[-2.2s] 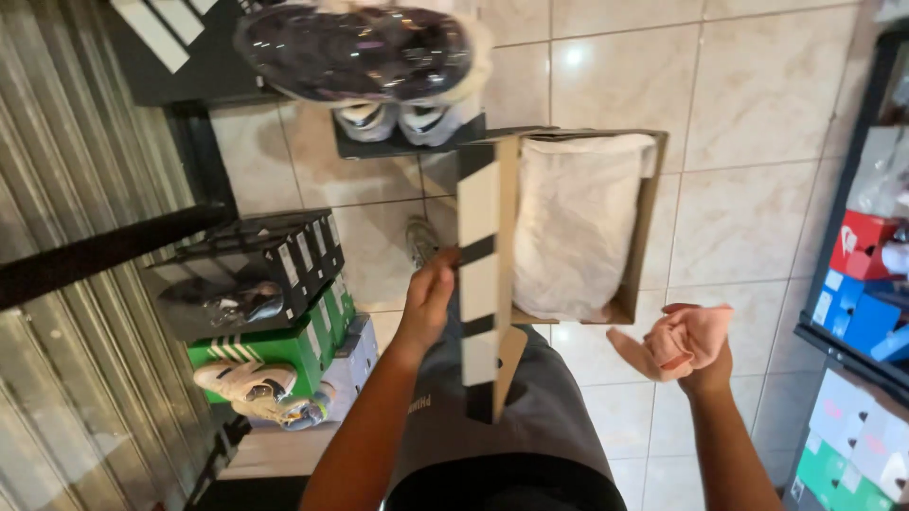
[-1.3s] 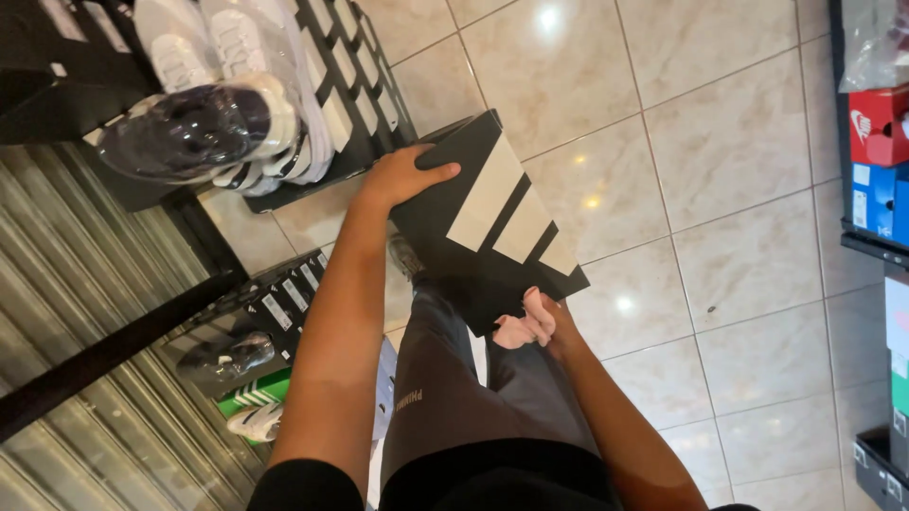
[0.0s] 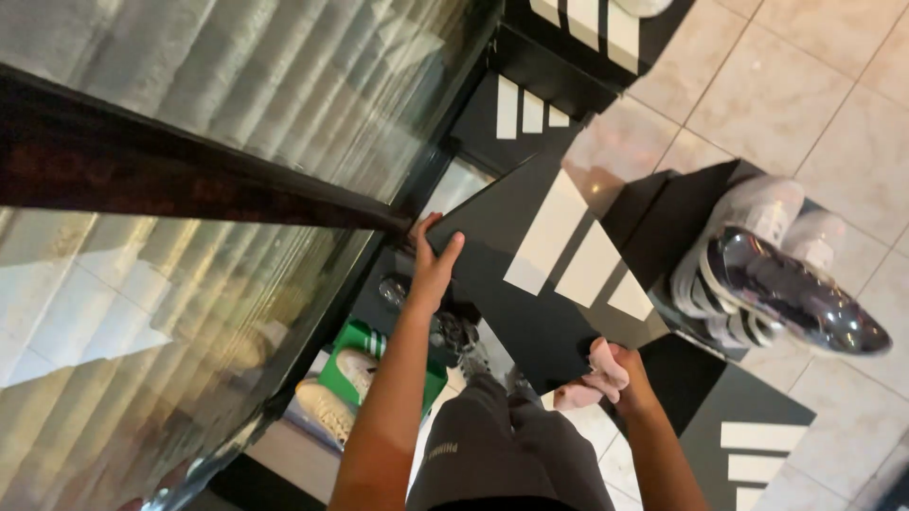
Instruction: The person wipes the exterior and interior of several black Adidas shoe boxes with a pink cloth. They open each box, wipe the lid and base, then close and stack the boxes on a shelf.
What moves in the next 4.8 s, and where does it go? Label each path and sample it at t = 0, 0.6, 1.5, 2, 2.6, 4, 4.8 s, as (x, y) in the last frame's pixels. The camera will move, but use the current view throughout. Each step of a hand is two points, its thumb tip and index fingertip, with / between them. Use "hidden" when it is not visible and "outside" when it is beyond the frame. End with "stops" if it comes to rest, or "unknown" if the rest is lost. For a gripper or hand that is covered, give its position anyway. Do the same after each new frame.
pink cloth: (598, 376) (587, 219) (567, 190) (577, 227) (589, 403) (793, 377) (755, 363)
black Adidas shoe box: (547, 270) (519, 141) (511, 122) (527, 118) stops
black Adidas shoe box: (741, 447) (741, 447) (741, 447) (741, 447) (741, 447) (726, 431) (734, 437)
left hand: (459, 236)/(443, 216) (458, 153)/(441, 164) (450, 132)/(440, 137) (501, 184)/(490, 183) (575, 376)/(580, 381) (712, 391)/(687, 364) (717, 395)/(692, 366)
right hand: (602, 361)/(596, 359) (585, 204)/(588, 197) (560, 177)/(562, 182) (597, 211)/(587, 208) (593, 396)/(603, 390) (754, 363)/(755, 362) (758, 364)/(745, 370)

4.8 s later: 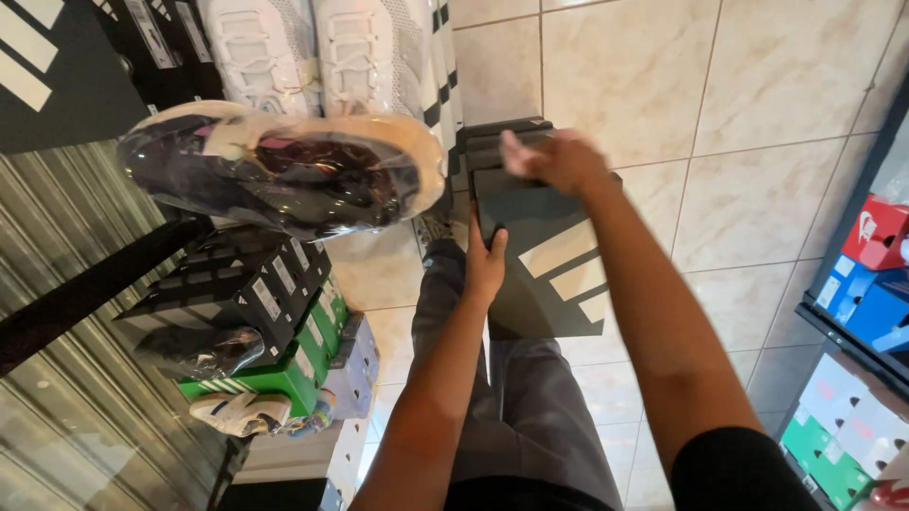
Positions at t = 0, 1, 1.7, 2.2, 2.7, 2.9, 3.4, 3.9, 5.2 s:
pink cloth: (528, 153) (637, 196) (604, 331) (571, 333) (524, 344) (529, 306) (477, 249) (473, 252) (477, 277)
left hand: (501, 227)/(471, 202) (500, 228)/(472, 205) (504, 222)/(471, 200) (504, 226)/(471, 202) (493, 253)/(467, 225) (525, 350)/(531, 313) (459, 207)/(459, 181) (465, 230)/(462, 201) (485, 277)/(475, 256)
right hand: (519, 160)/(532, 163) (632, 201)/(617, 192) (619, 318)/(607, 319) (560, 316)/(558, 309) (517, 319)/(515, 308) (529, 314)/(526, 292) (544, 268)/(618, 217) (545, 268)/(620, 219) (546, 269)/(623, 225)

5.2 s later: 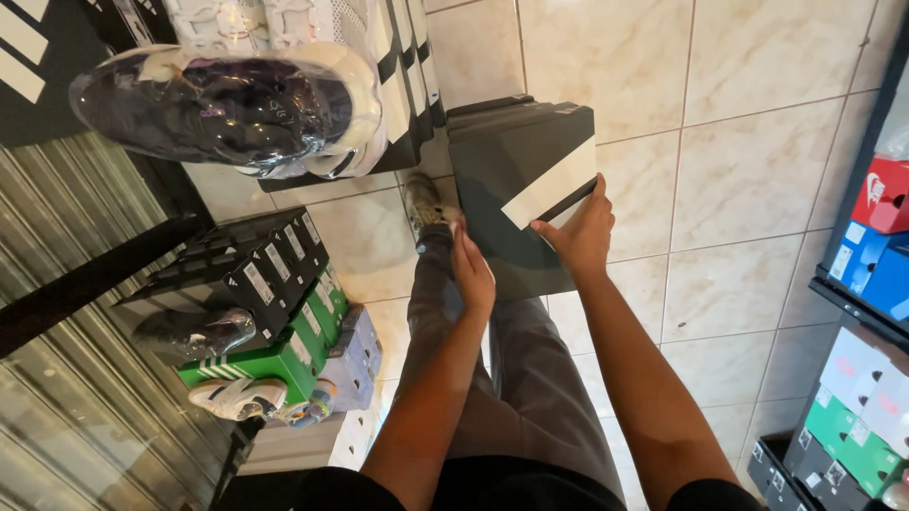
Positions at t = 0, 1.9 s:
pink cloth: (463, 241) (434, 264)
black Adidas shoe box: (525, 206) (487, 246)
left hand: (472, 241)/(461, 221) (363, 302)/(346, 265)
right hand: (530, 226)/(605, 175) (447, 249)/(447, 243)

